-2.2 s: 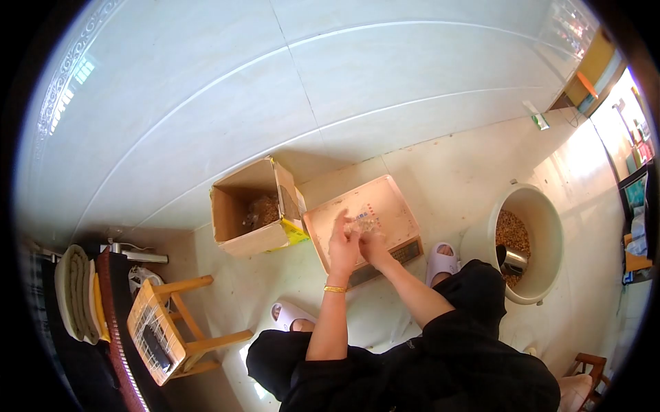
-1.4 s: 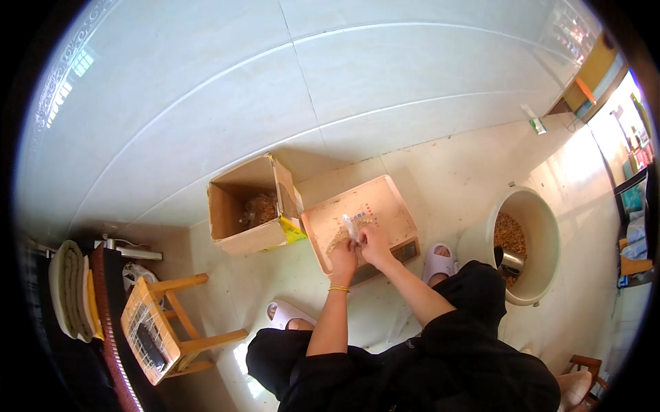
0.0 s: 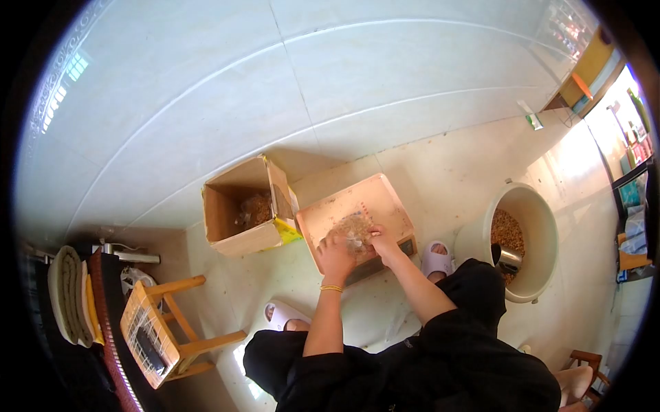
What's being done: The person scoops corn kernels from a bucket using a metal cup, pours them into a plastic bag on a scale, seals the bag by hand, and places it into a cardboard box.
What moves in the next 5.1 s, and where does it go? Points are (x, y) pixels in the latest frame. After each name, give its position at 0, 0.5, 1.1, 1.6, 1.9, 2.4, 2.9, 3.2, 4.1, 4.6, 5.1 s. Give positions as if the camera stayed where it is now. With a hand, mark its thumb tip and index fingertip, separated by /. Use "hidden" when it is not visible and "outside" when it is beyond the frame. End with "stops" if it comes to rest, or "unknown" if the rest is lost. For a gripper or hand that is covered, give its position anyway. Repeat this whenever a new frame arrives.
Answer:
clear plastic bag of corn kernels: (355, 231) (355, 230) (247, 194) (255, 213) (255, 213) (255, 213) (255, 213) (255, 213) hidden hidden hidden
left hand: (346, 247)/(345, 233) (340, 234)/(340, 229) (235, 193)/(233, 190) (306, 207)/(308, 198) (413, 173)/(404, 176) (562, 150)/(546, 145) (368, 251)/(369, 239) (380, 264)/(380, 245) (356, 263)/(351, 248) (362, 268)/(358, 255) (357, 269)/(353, 256)
right hand: (367, 239)/(366, 233) (370, 231)/(368, 228) (361, 243)/(358, 241) (345, 227)/(333, 232) (428, 145)/(401, 141) (600, 131)/(564, 105) (369, 251)/(378, 244) (383, 271)/(382, 265) (482, 280)/(481, 279) (458, 307)/(460, 309) (463, 290)/(471, 284)

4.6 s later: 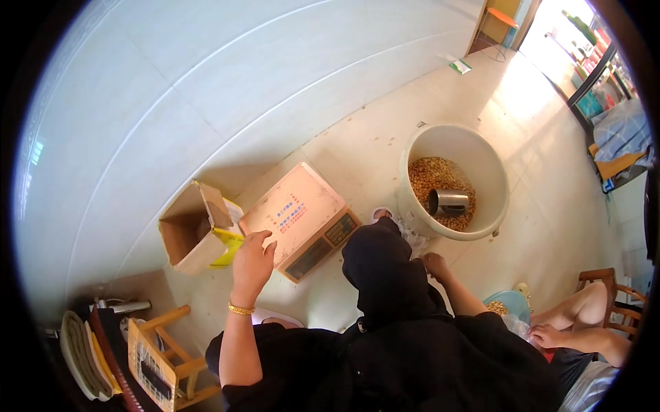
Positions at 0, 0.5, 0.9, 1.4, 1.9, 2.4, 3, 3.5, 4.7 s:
clear plastic bag: hidden hidden hidden hidden hidden hidden hidden (444, 264) (270, 250)
left hand: (273, 244)/(268, 235) (270, 247)/(265, 237) (273, 250)/(269, 239) (276, 250)/(272, 239) (282, 248)/(278, 237) (284, 249)/(279, 239) (284, 248)/(279, 236) (285, 251)/(281, 238) (263, 246)/(243, 223)
right hand: (418, 264)/(424, 266) (418, 246)/(425, 237) (409, 270)/(414, 271) (444, 254)/(445, 256) (405, 259)/(415, 251) (425, 245)/(436, 239) (419, 251)/(419, 257) (458, 253)/(453, 260) (303, 270)/(298, 270)

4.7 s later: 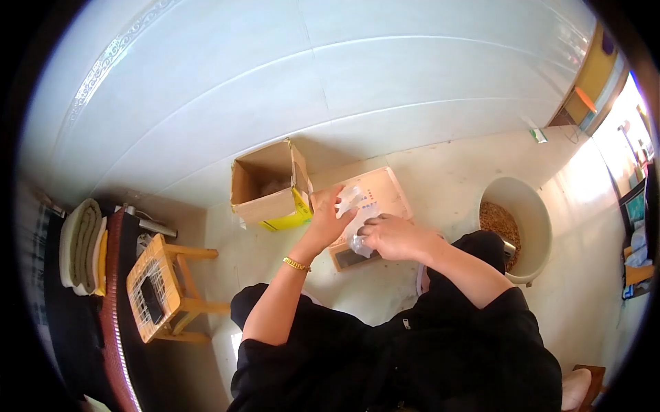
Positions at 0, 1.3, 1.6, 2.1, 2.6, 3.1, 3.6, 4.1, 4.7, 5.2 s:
clear plastic bag: (358, 218) (361, 207) (356, 212) (367, 211) (366, 215) (353, 224) (354, 216) (366, 214) (367, 209) (370, 216)
metal cup with handle: (508, 250) (508, 250) (508, 250) (508, 250) (508, 250) (508, 250) (501, 246) (517, 220) (494, 235) (502, 235)
left hand: (354, 213)/(341, 187) (328, 193)/(334, 190) (348, 207)/(347, 187) (346, 212)/(343, 182) (346, 206)/(342, 176) (333, 203)/(322, 180) (338, 205)/(341, 201) (344, 202)/(345, 206) (352, 199)/(350, 205) (349, 202)/(350, 205)
right hand: (379, 247)/(374, 245) (406, 215)/(405, 212) (381, 213)/(370, 202) (385, 238)/(380, 212) (383, 242)/(382, 238) (498, 202)/(500, 201) (491, 254)/(497, 255) (506, 230)/(510, 230) (489, 245)/(493, 248) (513, 236)/(508, 245)

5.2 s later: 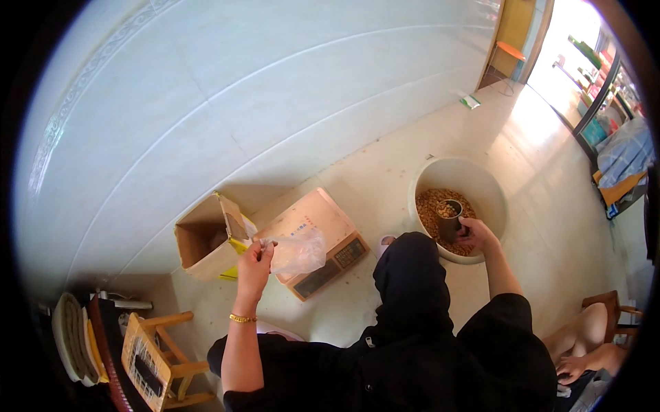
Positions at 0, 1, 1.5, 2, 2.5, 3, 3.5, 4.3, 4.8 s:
clear plastic bag: (297, 251) (283, 252) (287, 241) (286, 243) (283, 249) (284, 247) (291, 243) stops
metal cup with handle: (450, 219) (294, 255) (312, 224) (304, 226) (299, 220) (301, 216) (291, 199) (311, 165) (303, 176)
left hand: (271, 245)/(276, 246) (267, 239)/(270, 241) (273, 249)/(273, 251) (268, 245)/(273, 247) (273, 252)/(276, 255) (269, 247)/(273, 251) (266, 247)/(272, 251) (264, 228)/(270, 229) (270, 238)/(265, 230)
right hand: (461, 216)/(460, 227) (308, 247)/(312, 255) (311, 228)/(316, 226) (306, 238)/(308, 238) (307, 243)/(308, 240) (310, 238)/(311, 236) (299, 196)/(301, 204) (308, 172)/(306, 179) (299, 184)/(299, 191)

